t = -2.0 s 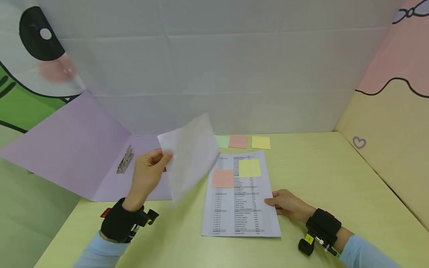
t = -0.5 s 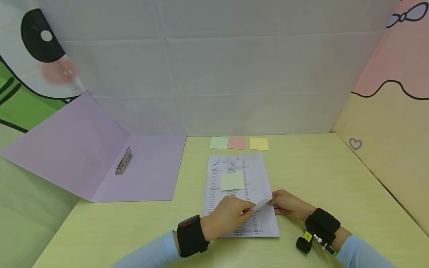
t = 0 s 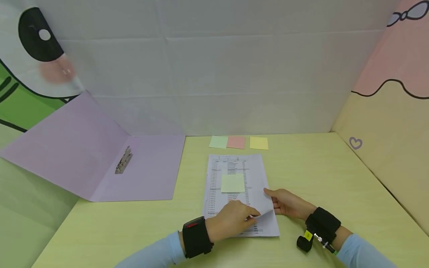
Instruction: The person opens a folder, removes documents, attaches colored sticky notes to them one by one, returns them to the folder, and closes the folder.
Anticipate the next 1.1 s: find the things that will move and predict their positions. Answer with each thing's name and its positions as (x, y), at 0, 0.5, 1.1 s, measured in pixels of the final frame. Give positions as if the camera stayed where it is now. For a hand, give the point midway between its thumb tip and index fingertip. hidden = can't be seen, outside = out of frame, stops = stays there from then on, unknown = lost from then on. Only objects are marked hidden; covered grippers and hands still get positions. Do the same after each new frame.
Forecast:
left hand: (252, 219) (237, 216) (149, 183)

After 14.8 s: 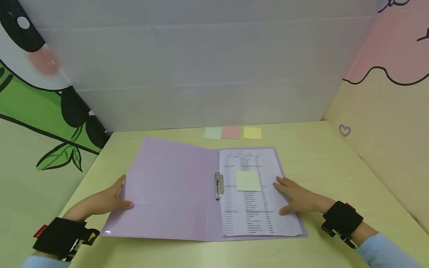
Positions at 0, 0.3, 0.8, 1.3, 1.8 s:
purple folder with metal clip: (204, 191) (204, 191) (212, 189) (247, 183) hidden
left hand: (126, 189) (125, 193) (147, 167) (226, 217) unknown
right hand: (269, 197) (271, 197) (271, 197) (264, 188) unknown

